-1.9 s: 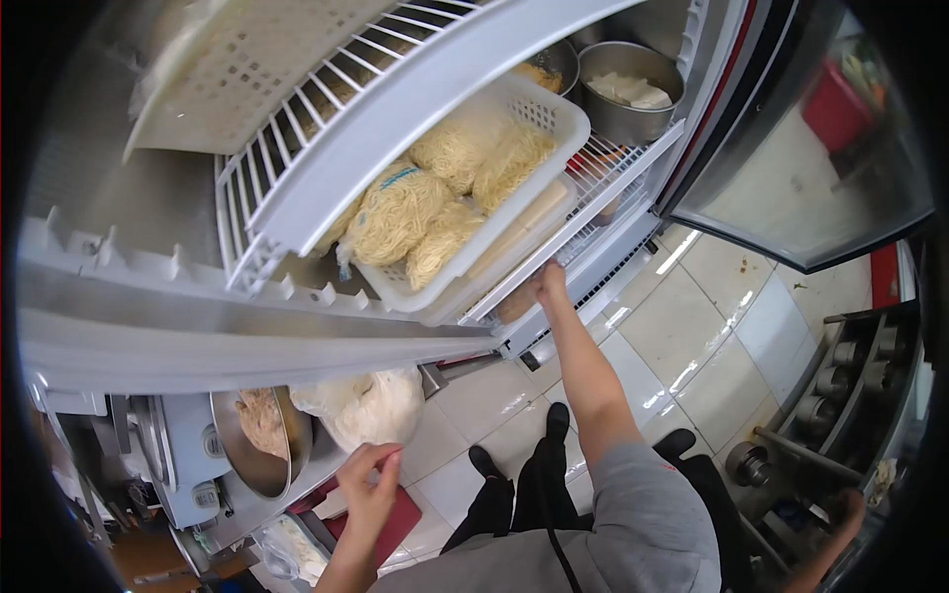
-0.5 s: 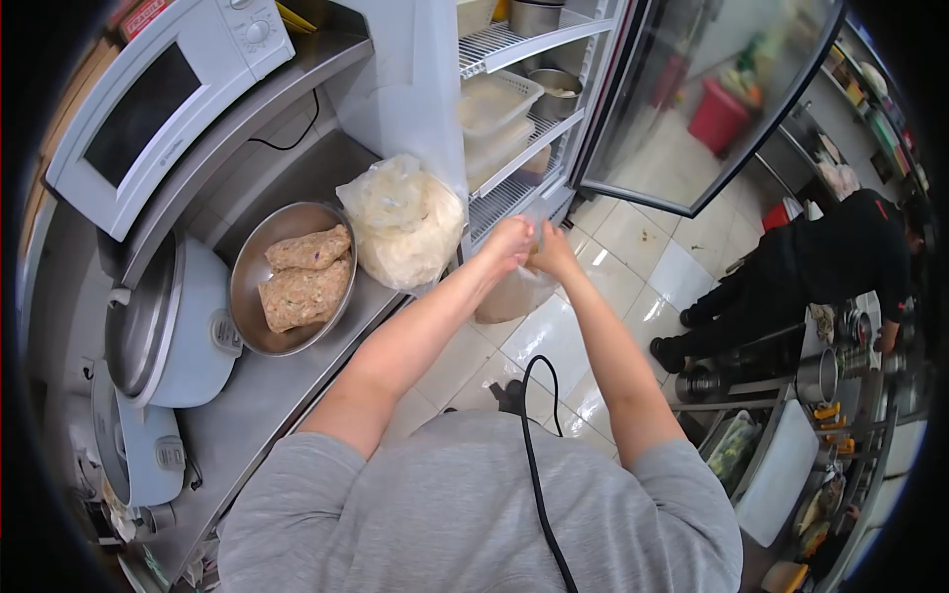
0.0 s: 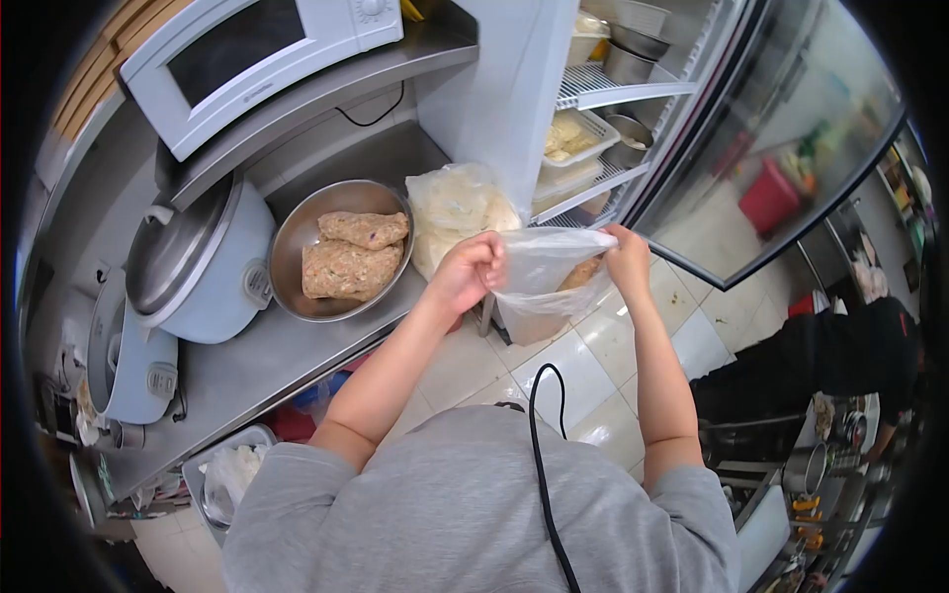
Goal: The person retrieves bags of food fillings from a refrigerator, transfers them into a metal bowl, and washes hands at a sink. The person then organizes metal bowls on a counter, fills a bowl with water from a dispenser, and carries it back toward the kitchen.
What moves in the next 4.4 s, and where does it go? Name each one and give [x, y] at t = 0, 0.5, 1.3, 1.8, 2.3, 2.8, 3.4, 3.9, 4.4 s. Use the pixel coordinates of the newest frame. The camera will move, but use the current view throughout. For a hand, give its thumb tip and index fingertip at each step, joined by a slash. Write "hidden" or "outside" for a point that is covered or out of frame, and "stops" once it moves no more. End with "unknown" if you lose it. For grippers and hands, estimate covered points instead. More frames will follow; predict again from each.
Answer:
clear plastic bag of meat filling: [546, 285] [523, 241] [478, 252] [453, 245] [446, 240] [428, 237] [432, 253] [420, 254] [365, 225]
left hand: [499, 264]/[498, 261] [475, 244]/[497, 238] [425, 262]/[446, 250] [402, 264]/[419, 251] [396, 260]/[410, 247] [383, 258]/[395, 246] [381, 283]/[398, 265] [374, 280]/[390, 265] [324, 275]/[341, 254]
right hand: [611, 246]/[601, 230] [579, 189]/[566, 178] [505, 165]/[494, 174] [485, 227]/[483, 211] [487, 231]/[484, 208] [472, 231]/[472, 210] [467, 165]/[460, 176] [353, 185]/[364, 189] [439, 117]/[446, 136]

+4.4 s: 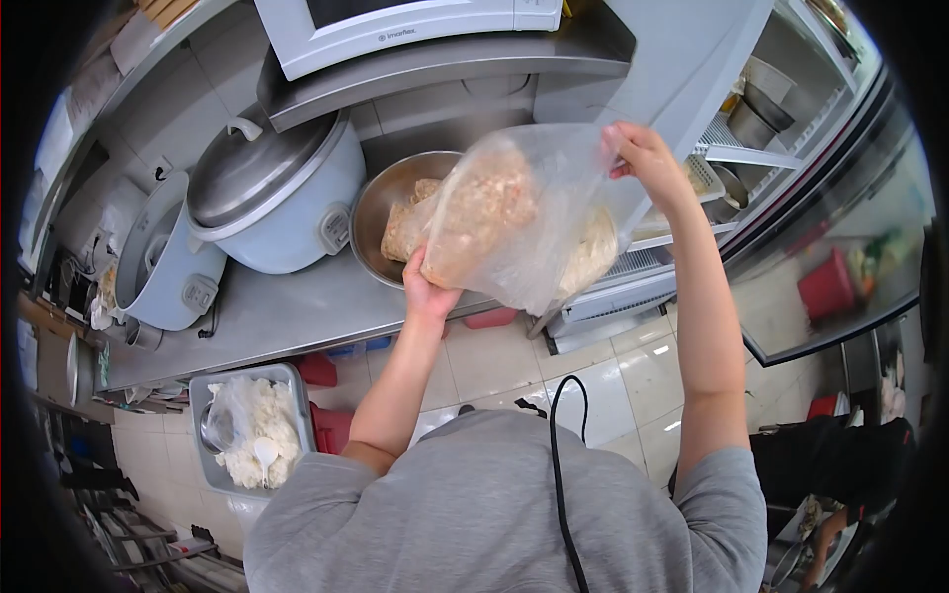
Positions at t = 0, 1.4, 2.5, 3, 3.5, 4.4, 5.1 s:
clear plastic bag of meat filling: [492, 211] [527, 146] [429, 258] [325, 493] outside [164, 557] [125, 522]
left hand: [426, 246]/[448, 229] [457, 193]/[496, 167] [401, 327]/[404, 273] [326, 540]/[312, 511] outside [179, 585]/[179, 577] [126, 538]/[130, 528]
right hand: [606, 132]/[604, 152] [551, 205]/[541, 181] [495, 221]/[455, 215] [325, 434]/[311, 431] [242, 558]/[253, 559] [158, 526]/[160, 524] [121, 502]/[124, 498]

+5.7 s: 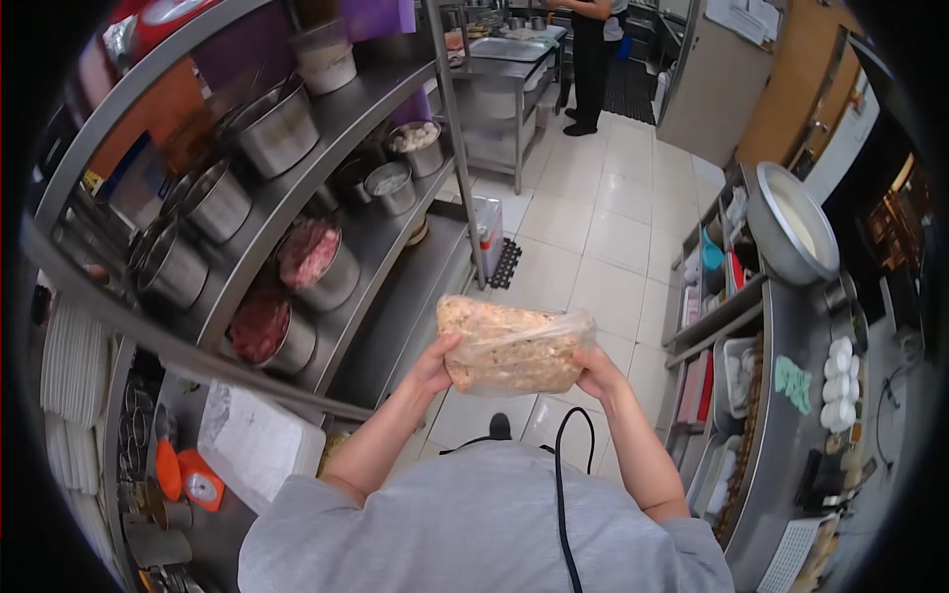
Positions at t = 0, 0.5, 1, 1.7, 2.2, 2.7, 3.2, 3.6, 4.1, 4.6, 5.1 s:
clear plastic bag of meat filling: [512, 347] [625, 211] [546, 122] [482, 122] [396, 130] [349, 161] [353, 160] hidden hidden hidden hidden
left hand: [457, 334]/[482, 323] [512, 222]/[509, 229] [441, 350]/[435, 365] [457, 273]/[456, 285] [547, 268]/[553, 278] [564, 247]/[569, 255] [545, 261]/[545, 268] [602, 302]/[606, 314] [651, 373]/[652, 377] [681, 402]/[683, 409] [663, 465]/[663, 460]
right hand: [570, 356]/[556, 334] [663, 224]/[648, 222] [572, 122]/[563, 128] [495, 119]/[491, 125] [408, 128]/[404, 135] [352, 158]/[352, 162] [442, 163]/[442, 163] [497, 192]/[494, 192] [481, 238]/[477, 236] [448, 298]/[441, 295] [404, 522]/[394, 525]

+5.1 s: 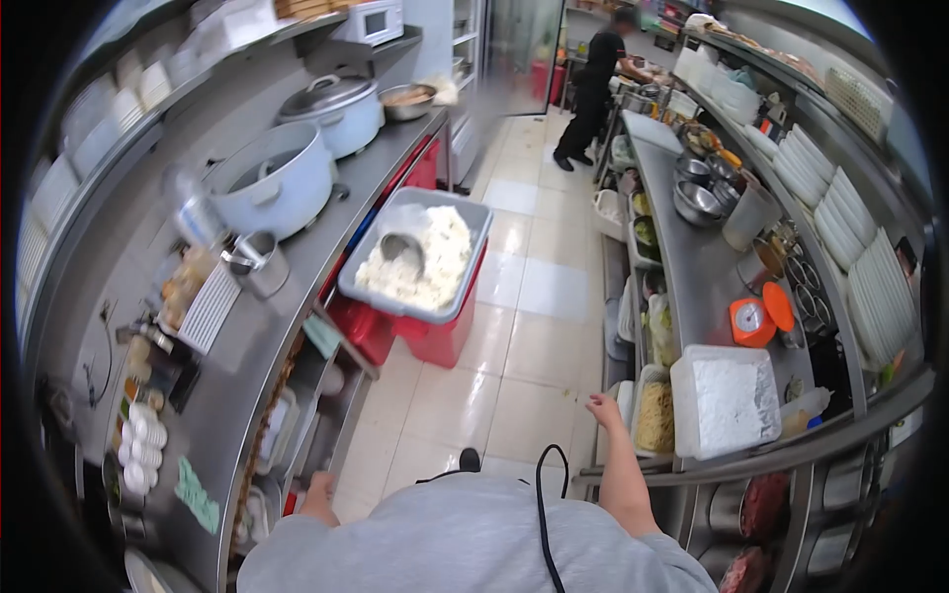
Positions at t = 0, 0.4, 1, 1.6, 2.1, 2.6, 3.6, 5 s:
metal bowl with blocks of filling: [406, 101] [406, 101] [406, 101] [406, 101] [406, 101] [407, 97] [412, 110] [410, 82]
left hand: [337, 473]/[336, 478] [483, 240]/[481, 240] [439, 183]/[435, 188] [462, 107]/[460, 112] [422, 111]/[420, 117] [407, 105]/[399, 110] [426, 144]/[426, 143] [402, 98]/[399, 101]
right hand: [587, 408]/[593, 399] [616, 388]/[619, 388] [606, 253]/[607, 254] [620, 228]/[621, 231] [532, 142]/[531, 144] [475, 103]/[472, 105] [420, 106]/[405, 112] [426, 83]/[423, 73]

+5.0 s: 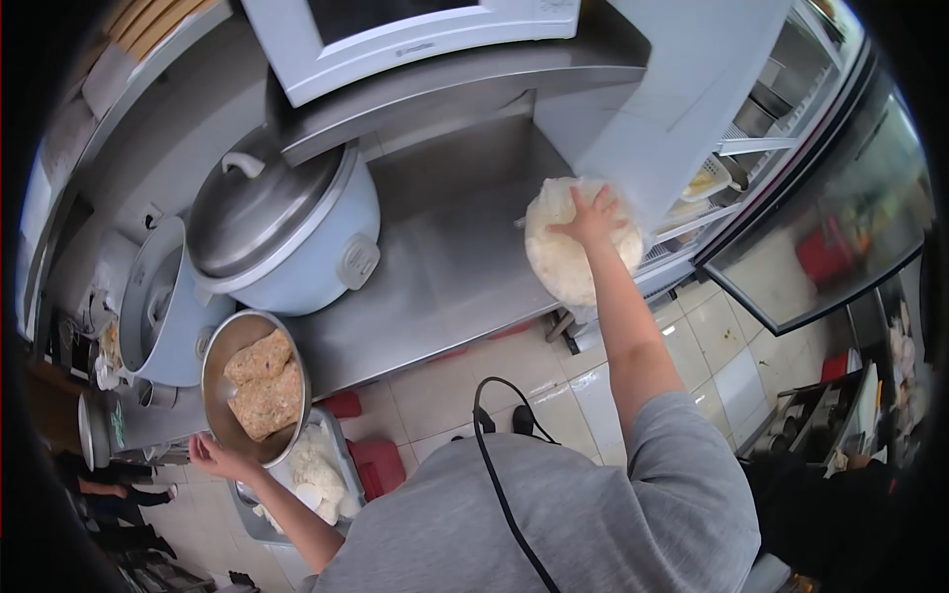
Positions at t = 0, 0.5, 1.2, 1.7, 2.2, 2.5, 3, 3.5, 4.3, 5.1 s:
metal bowl with blocks of filling: [255, 388] [339, 329] [339, 329] hidden hidden hidden hidden hidden hidden hidden
small crumpled plastic bag with dough scraps: [575, 205] [596, 231] [658, 289] [750, 340] [756, 323] [789, 292] [837, 353] [873, 354] [906, 398] [869, 389]
round pack of dough wrappers: [578, 258] [576, 250] [588, 241] [588, 245] [588, 245] hidden hidden hidden hidden hidden
left hand: [203, 436]/[200, 435] [531, 280]/[517, 266] [597, 244]/[611, 236] [726, 360]/[742, 334] [777, 312]/[779, 320] [803, 286]/[807, 291] [852, 337]/[851, 343] [825, 303]/[822, 304] [849, 315]/[846, 314] [845, 218]/[843, 218]
right hand: [550, 228]/[572, 186] [619, 253]/[618, 238] [661, 285]/[663, 277] [753, 348]/[758, 344] [766, 340]/[774, 331] [807, 307]/[824, 301] [850, 354]/[856, 353] [879, 353]/[882, 356] [907, 401]/[909, 403] [880, 390]/[884, 393]

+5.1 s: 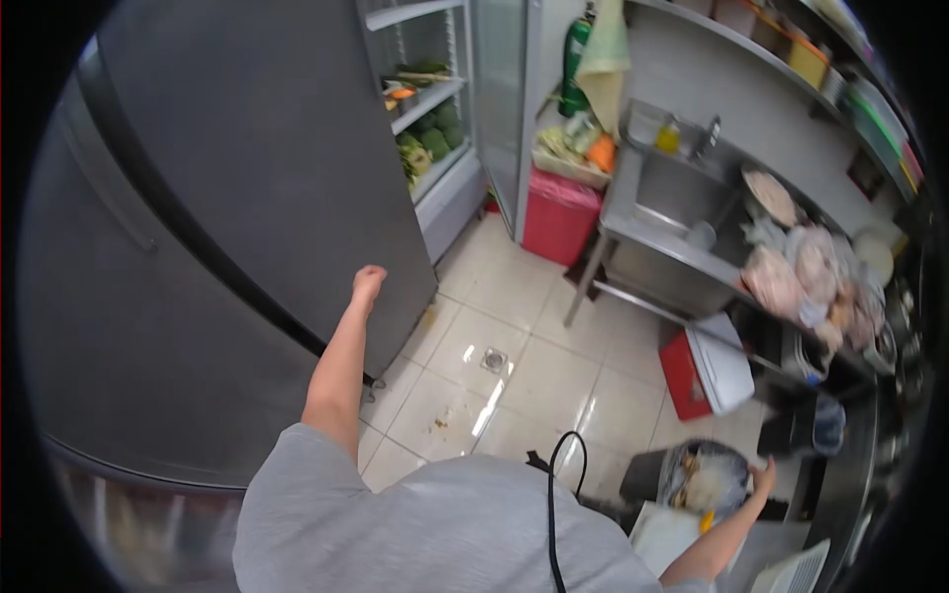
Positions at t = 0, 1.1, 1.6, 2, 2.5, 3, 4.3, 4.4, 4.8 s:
dark gray freezer door: [274, 178] [361, 76] [335, 139] [220, 331] [323, 234] [435, 115] [540, 86] [563, 68] [563, 68]
left hand: [383, 273]/[383, 272] [392, 50]/[385, 48] [439, 124]/[408, 134] [274, 455]/[261, 453] [404, 241]/[355, 252] [469, 92]/[461, 108] [500, 62]/[488, 61] [574, 80]/[566, 74] [694, 178]/[693, 180]
right hand: [749, 468]/[769, 456] [709, 217]/[712, 218] [663, 184]/[664, 185] [643, 184]/[644, 186] [683, 216]/[684, 218] [698, 200]/[699, 202] [689, 187]/[687, 187] [692, 184]/[689, 185] [699, 167]/[696, 168]

